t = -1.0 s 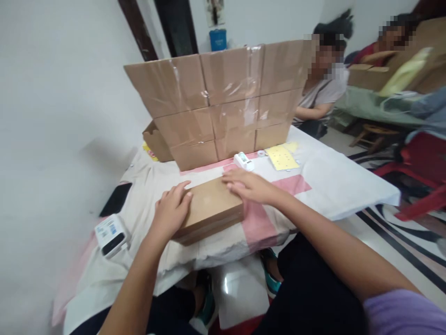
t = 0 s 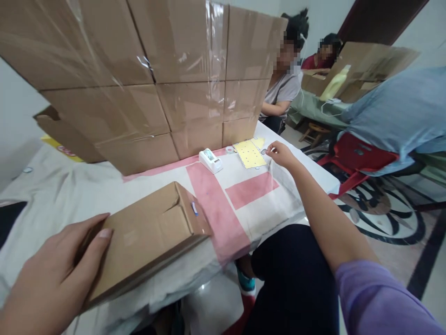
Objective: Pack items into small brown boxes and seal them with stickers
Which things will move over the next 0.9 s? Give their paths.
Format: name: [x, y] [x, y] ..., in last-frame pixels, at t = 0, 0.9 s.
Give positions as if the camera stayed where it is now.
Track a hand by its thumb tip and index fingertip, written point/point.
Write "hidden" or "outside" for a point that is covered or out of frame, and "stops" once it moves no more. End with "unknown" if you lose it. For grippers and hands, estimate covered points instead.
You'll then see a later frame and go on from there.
small blue and white label sticker: [264, 152] [175, 226]
right hand: [265, 151]/[267, 152] [171, 227]/[183, 220]

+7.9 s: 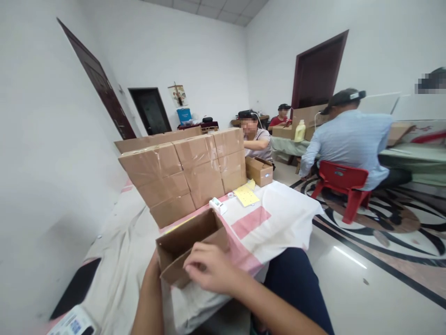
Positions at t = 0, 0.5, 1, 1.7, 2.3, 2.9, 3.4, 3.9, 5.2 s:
small brown cardboard box: [192, 245] [190, 247] [193, 248] [191, 251] [190, 253] [189, 256] [188, 253] [194, 252] hidden
yellow snack box: hidden hidden [149, 230] [180, 233] [205, 235] [200, 239] [186, 245] hidden hidden

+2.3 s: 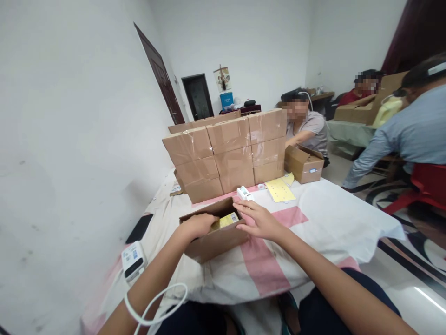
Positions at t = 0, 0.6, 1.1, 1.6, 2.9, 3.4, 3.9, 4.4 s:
yellow snack box: [226, 221] [220, 224] [206, 226] hidden hidden hidden hidden hidden
left hand: [221, 231]/[218, 226] [219, 230]/[217, 224] [175, 232]/[178, 226] [191, 234]/[194, 218] unknown
right hand: [238, 227]/[232, 206] [235, 230]/[229, 218] [232, 222]/[227, 221] [229, 220]/[224, 198] [246, 193]/[246, 195] unknown

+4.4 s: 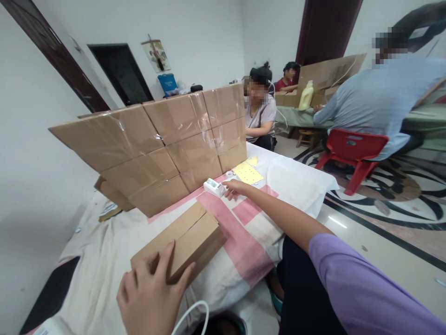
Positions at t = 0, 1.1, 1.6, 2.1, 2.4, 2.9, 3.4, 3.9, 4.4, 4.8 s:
small brown cardboard box: [181, 244] [180, 243] [178, 242] [182, 243] [187, 245] [188, 244] [185, 273] [175, 270] [178, 257] [180, 253]
piece of clear tape: hidden hidden hidden hidden hidden [224, 190] [180, 260] [134, 272] [157, 253] [163, 238]
left hand: [181, 261]/[166, 245] [180, 261]/[167, 245] [179, 261]/[168, 244] [179, 260]/[171, 242] [180, 263]/[172, 241] [183, 263]/[173, 241] [168, 258]/[160, 241] [116, 282]/[122, 287] [164, 253]/[157, 250] [172, 243]/[167, 234]
right hand: [222, 185]/[224, 189] [222, 187]/[224, 182] [223, 189]/[223, 182] [223, 189]/[225, 184] [224, 190]/[226, 185] [223, 190]/[227, 185] [187, 257]/[181, 242] [185, 233]/[168, 219] [189, 235]/[177, 231] [190, 235]/[178, 230]

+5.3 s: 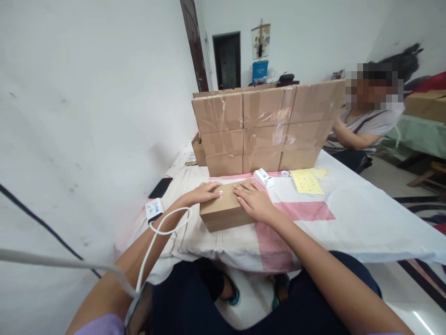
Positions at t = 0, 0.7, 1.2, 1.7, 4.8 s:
yellow sheet of label stickers: [319, 172] [319, 172] [319, 172] [318, 173] [333, 168]
right hand: [238, 198]/[231, 192] [256, 193]/[253, 178] [326, 184]/[321, 180] [319, 182]/[315, 179] [351, 161]/[348, 157]

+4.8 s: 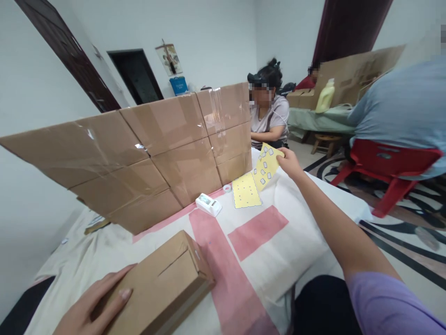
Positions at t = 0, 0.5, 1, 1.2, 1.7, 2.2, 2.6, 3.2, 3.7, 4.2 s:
small brown cardboard box: [157, 290] [137, 306] stops
yellow sheet of label stickers: [266, 166] [251, 185] [233, 232] [240, 244] [239, 250] [251, 195] [249, 186] [245, 187] [248, 185] [250, 185]
small blue and white label sticker: hidden hidden [226, 205] [231, 211] [213, 222] [196, 232] [200, 232] [202, 234] [203, 234] [200, 232]
left hand: [125, 290]/[131, 269] [118, 308]/[125, 273] [229, 220]/[222, 206] [232, 219]/[229, 209] [214, 216]/[217, 216] [188, 233]/[195, 239] [194, 233]/[198, 240] [195, 236]/[200, 243] [196, 236]/[203, 242] [193, 234]/[199, 243]
right hand: [276, 156]/[273, 152] [257, 174]/[259, 175] [235, 213]/[228, 211] [238, 220]/[229, 217] [250, 205]/[240, 205] [269, 184]/[267, 179] [261, 172]/[260, 165] [248, 179]/[250, 176] [250, 177]/[250, 173] [228, 172]/[225, 175]

